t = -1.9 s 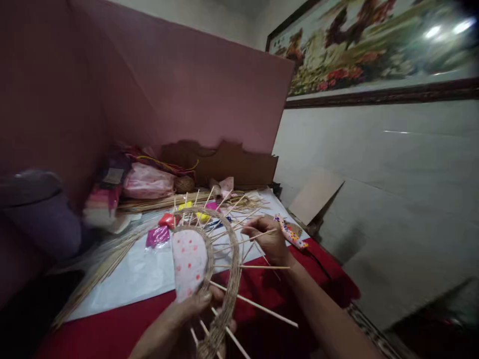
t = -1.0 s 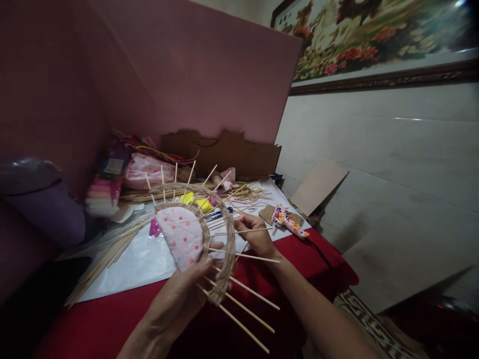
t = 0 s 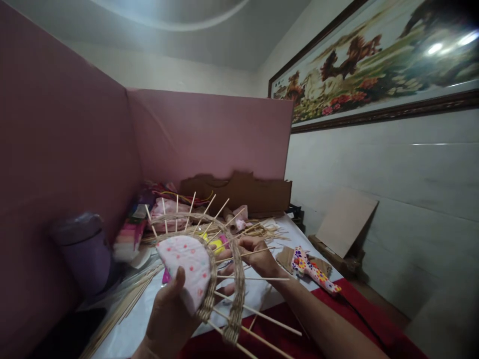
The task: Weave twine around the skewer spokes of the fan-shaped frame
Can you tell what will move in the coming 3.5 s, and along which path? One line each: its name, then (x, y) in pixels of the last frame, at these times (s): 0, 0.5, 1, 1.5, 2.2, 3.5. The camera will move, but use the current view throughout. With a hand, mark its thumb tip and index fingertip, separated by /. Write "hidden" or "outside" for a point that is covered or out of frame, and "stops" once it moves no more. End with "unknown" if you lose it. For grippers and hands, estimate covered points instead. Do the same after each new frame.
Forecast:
fan-shaped skewer frame with polka-dot center: (210, 271) (208, 250) (206, 265) (205, 272) (208, 282) (208, 282)
jute twine strand: (237, 241) (240, 241) (241, 251) (246, 246) (245, 253) (248, 249)
left hand: (191, 266)/(206, 250) (195, 237)/(211, 239) (194, 249)/(212, 251) (196, 251)/(210, 252) (203, 256)/(217, 269) (203, 259)/(214, 266)
right hand: (232, 246)/(237, 256) (239, 240)/(242, 250) (243, 250)/(243, 253) (249, 249)/(249, 250) (250, 256)/(251, 256) (254, 248)/(253, 248)

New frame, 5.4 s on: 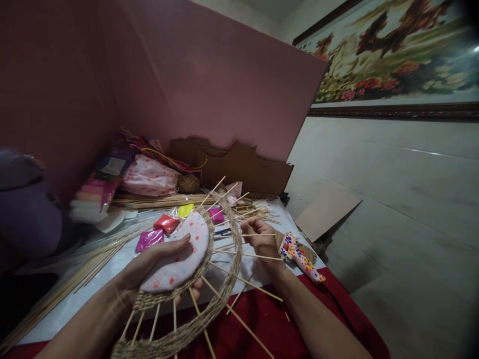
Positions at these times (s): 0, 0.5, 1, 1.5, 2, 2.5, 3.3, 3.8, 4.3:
fan-shaped skewer frame with polka-dot center: hidden (189, 272) (192, 279) (194, 281) (195, 281) (199, 285) (199, 286) (199, 288) (201, 291)
jute twine strand: (241, 226) (243, 230) (241, 232) (239, 231) (244, 227) (256, 230) (247, 226) (252, 222) (253, 221)
right hand: (241, 223)/(244, 229) (247, 227)/(248, 231) (247, 232)/(249, 234) (245, 232)/(247, 236) (249, 229)/(249, 229) (258, 226)/(260, 229) (246, 225)/(251, 227) (253, 220)/(253, 224) (258, 219)/(258, 222)

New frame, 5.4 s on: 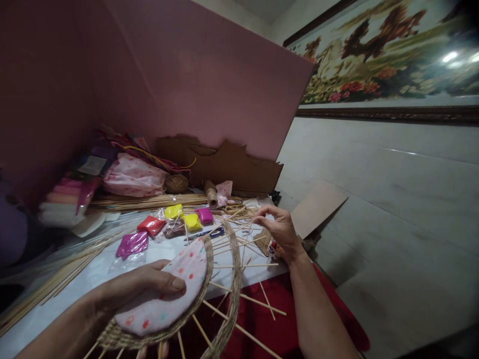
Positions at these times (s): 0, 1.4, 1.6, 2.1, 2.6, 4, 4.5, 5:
fan-shaped skewer frame with polka-dot center: (193, 301) (206, 306) (210, 310) (213, 315) (202, 316) (189, 346) (193, 342) (192, 329)
jute twine strand: (251, 222) (239, 223) (234, 223) (227, 225) (225, 234) (224, 246) (220, 257) (223, 256)
left hand: (183, 284)/(181, 287) (190, 311)/(205, 292) (190, 324)/(210, 296) (223, 256)/(225, 253) (222, 244)/(223, 251) (226, 296)/(230, 290) (227, 288)/(231, 281) (220, 266)/(225, 257)
right hand: (252, 216)/(256, 221) (238, 218)/(239, 225) (233, 221)/(237, 228) (223, 230)/(230, 234) (225, 237)/(226, 238) (222, 241)/(230, 240) (220, 256)/(228, 251) (224, 252)/(235, 255)

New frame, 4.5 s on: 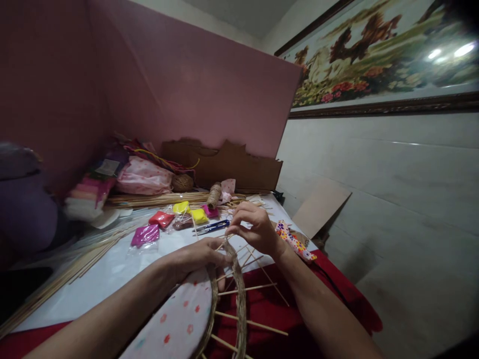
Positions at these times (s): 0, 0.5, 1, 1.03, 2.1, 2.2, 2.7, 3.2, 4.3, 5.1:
fan-shaped skewer frame with polka-dot center: (205, 311) (204, 300) (202, 296) (203, 296) (202, 298) (203, 297) (205, 297) (205, 294) (202, 289) (199, 289)
jute twine strand: (226, 235) (228, 235) (241, 218) (241, 217) (234, 232) (233, 235) (236, 233) (238, 235) (237, 225) (227, 232)
left hand: (234, 264)/(238, 259) (227, 244)/(231, 239) (224, 239)/(229, 234) (225, 239)/(229, 234) (226, 243)/(230, 228) (227, 244)/(229, 224) (229, 244)/(221, 228) (227, 242)/(224, 226) (221, 238)/(220, 220) (221, 239)/(219, 226)
right hand: (226, 233)/(233, 231) (229, 230)/(240, 235) (244, 212)/(244, 224) (245, 211)/(244, 222) (236, 246)/(241, 245) (235, 250)/(239, 248) (237, 249)/(242, 247) (240, 245)/(244, 243) (245, 223)/(241, 225) (241, 235)/(228, 234)

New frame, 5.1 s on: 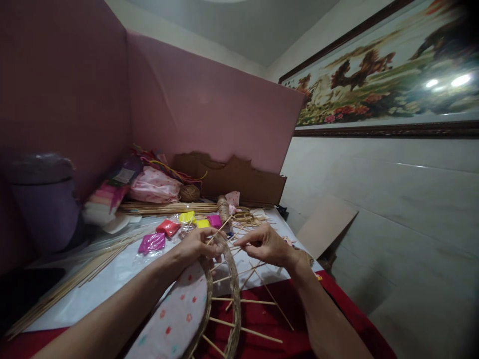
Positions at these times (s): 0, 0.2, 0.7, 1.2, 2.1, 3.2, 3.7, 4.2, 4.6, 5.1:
fan-shaped skewer frame with polka-dot center: (204, 301) (204, 302) (203, 303) (202, 304) (198, 298) (196, 299) (198, 298) (196, 293) stops
left hand: (227, 251)/(225, 238) (227, 253)/(225, 238) (227, 254)/(227, 247) (225, 256)/(222, 255) (219, 245)/(213, 246) (214, 239)/(221, 233) (215, 238)/(219, 232) (210, 232)/(215, 225) stops
right hand: (247, 248)/(234, 247) (248, 252)/(232, 250) (247, 252)/(231, 249) (246, 251)/(232, 250) (239, 249)/(239, 253) (235, 259)/(242, 266) (231, 260)/(244, 267) (236, 248)/(235, 254) (242, 248)/(242, 256) (244, 247)/(242, 253)

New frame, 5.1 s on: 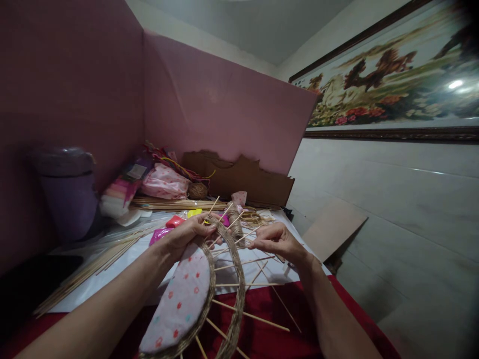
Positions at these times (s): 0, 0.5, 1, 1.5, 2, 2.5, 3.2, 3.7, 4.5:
fan-shaped skewer frame with polka-dot center: (206, 285) (207, 286) (205, 284) (204, 281) (203, 278) (203, 273) (202, 275) (203, 274) (198, 265)
jute twine strand: (248, 246) (245, 249) (246, 249) (253, 241) (248, 238) (258, 229) (244, 245) (241, 244) (244, 240)
left hand: (219, 229)/(222, 221) (221, 230)/(223, 220) (214, 226)/(219, 209) (213, 224)/(218, 205) (208, 217)/(211, 199) (204, 212)/(207, 194) (205, 213)/(208, 194) (204, 211)/(207, 192) (193, 207)/(198, 189)
right hand: (255, 245)/(252, 252) (250, 253)/(246, 251) (249, 252)/(247, 253) (257, 237)/(253, 246) (252, 238)/(246, 238) (265, 214)/(259, 230) (257, 219)/(244, 246) (251, 222)/(240, 245) (247, 235)/(245, 246)

